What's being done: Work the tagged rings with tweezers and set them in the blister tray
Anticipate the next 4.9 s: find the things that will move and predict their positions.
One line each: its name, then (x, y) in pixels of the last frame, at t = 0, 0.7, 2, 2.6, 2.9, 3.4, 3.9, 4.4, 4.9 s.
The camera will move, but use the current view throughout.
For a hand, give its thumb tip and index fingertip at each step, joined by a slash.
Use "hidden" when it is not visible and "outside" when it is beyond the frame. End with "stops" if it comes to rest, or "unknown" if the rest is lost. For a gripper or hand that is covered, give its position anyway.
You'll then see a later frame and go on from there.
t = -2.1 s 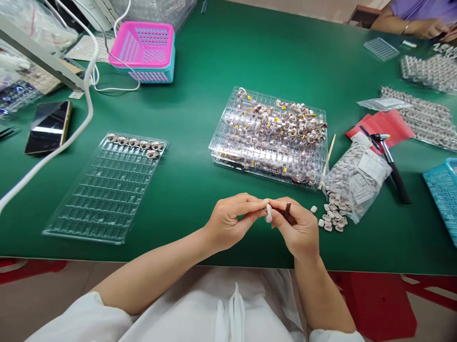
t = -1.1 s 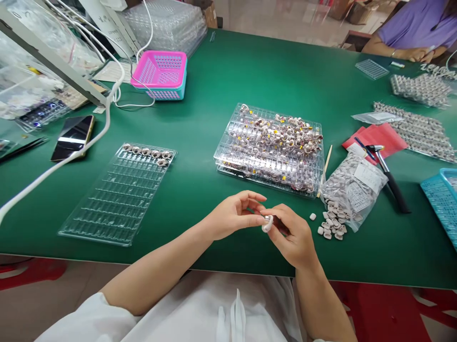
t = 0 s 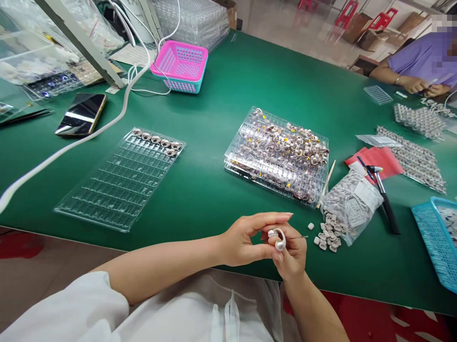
white ring-shaped ear clip: (278, 238) (278, 240) (267, 217) (267, 225) (270, 226) (268, 234) (268, 234) (272, 223) (265, 223)
metal tweezers: (298, 237) (297, 244) (277, 227) (278, 235) (279, 236) (273, 240) (273, 240) (283, 238) (278, 235)
left hand: (283, 260)/(292, 220) (281, 257)/(292, 225) (272, 217)/(266, 213) (274, 227)/(268, 225) (269, 230)/(279, 208) (270, 245)/(281, 222) (273, 243)/(281, 223) (273, 218)/(276, 220) (271, 220)/(263, 220)
right hand: (272, 239)/(263, 234) (269, 243)/(265, 245) (269, 221)/(266, 212) (266, 226)/(266, 211) (269, 228)/(267, 218) (267, 236)/(265, 229) (268, 236)/(265, 228) (273, 226)/(273, 209) (268, 228)/(267, 212)

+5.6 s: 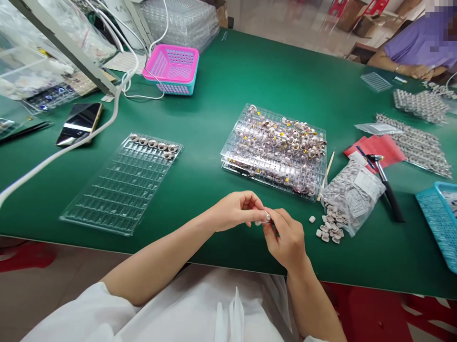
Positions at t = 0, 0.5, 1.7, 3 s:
white ring-shaped ear clip: (265, 218) (264, 222) (287, 207) (150, 148)
metal tweezers: (274, 228) (275, 235) (284, 225) hidden
left hand: (268, 218)/(262, 212) (275, 240)/(284, 214) (272, 220)/(278, 207) (143, 150)/(150, 151)
right hand: (265, 220)/(262, 211) (267, 229)/(265, 221) (287, 208)/(270, 212) (262, 233)/(258, 218)

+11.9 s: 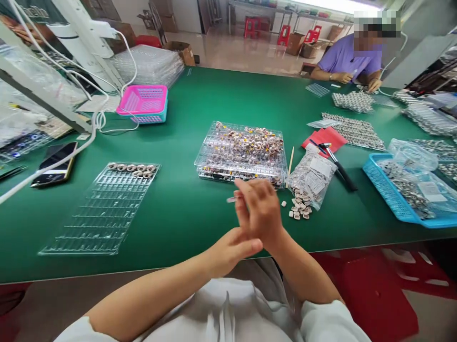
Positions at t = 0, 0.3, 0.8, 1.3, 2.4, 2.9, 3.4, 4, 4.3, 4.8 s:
metal tweezers: (234, 199) (245, 219) (286, 206) (289, 158) hidden (278, 133) (284, 131) (292, 128) (318, 154) (316, 220)
clear blister tray: (241, 149) (241, 149) (241, 149) (241, 149) (233, 132) (234, 132) (237, 130) (235, 120) (225, 154) (219, 222)
stack of filled blister trays: (241, 158) (241, 158) (241, 158) (241, 158) (234, 141) stops
bunch of yellow-tagged rings: (254, 143) (254, 143) (254, 143) (254, 143) (242, 122) (244, 120) (246, 121) (255, 108) (255, 130) (245, 194)
left hand: (258, 237)/(270, 233) (269, 252)/(260, 253) (238, 238)/(216, 240) (194, 167)/(197, 158) (204, 130)/(205, 132) (203, 128)/(205, 127) (205, 121)/(206, 123) (197, 103)/(197, 103) (169, 132)/(171, 122) (158, 198)/(169, 207)
right hand: (241, 198)/(231, 180) (248, 209)/(242, 193) (284, 201)/(278, 192) (288, 160)/(287, 161) (269, 144)/(272, 142) (272, 138)/(275, 136) unknown

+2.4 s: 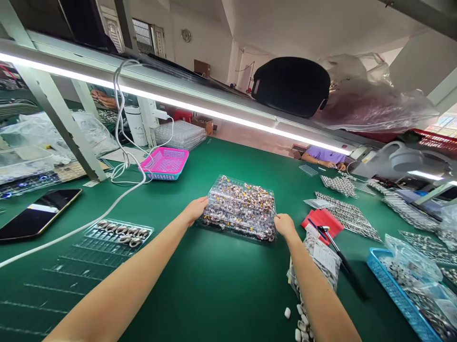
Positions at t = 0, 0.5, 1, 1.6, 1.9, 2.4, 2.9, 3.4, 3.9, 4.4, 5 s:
metal tweezers: hidden (280, 210) (286, 211) (295, 214) (328, 260) outside outside (368, 341) (347, 308) (341, 305) (322, 321)
clear blister tray: (239, 204) (241, 205) (243, 203) (246, 200) (240, 245) outside (245, 298) (255, 302) (260, 268) (249, 186) (242, 208)
bunch of yellow-tagged rings: (248, 195) (250, 194) (251, 194) (262, 189) (265, 220) (245, 313) (236, 317) stops
left hand: (212, 198)/(212, 199) (213, 197)/(214, 195) (216, 190)/(215, 191) (216, 181)/(214, 177) (190, 216)/(192, 200) (148, 305)/(151, 318) (142, 282)/(140, 305) (139, 262)/(138, 280) (177, 276)/(189, 251) (199, 204)/(198, 193) (212, 201)/(209, 197)

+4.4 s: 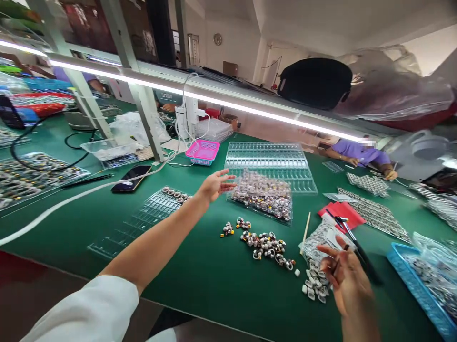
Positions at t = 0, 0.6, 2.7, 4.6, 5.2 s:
metal tweezers: (341, 258) (324, 270) hidden hidden hidden
clear blister tray: (270, 169) (263, 190) stops
right hand: (340, 249)/(336, 237) (318, 271)/(310, 265) unknown

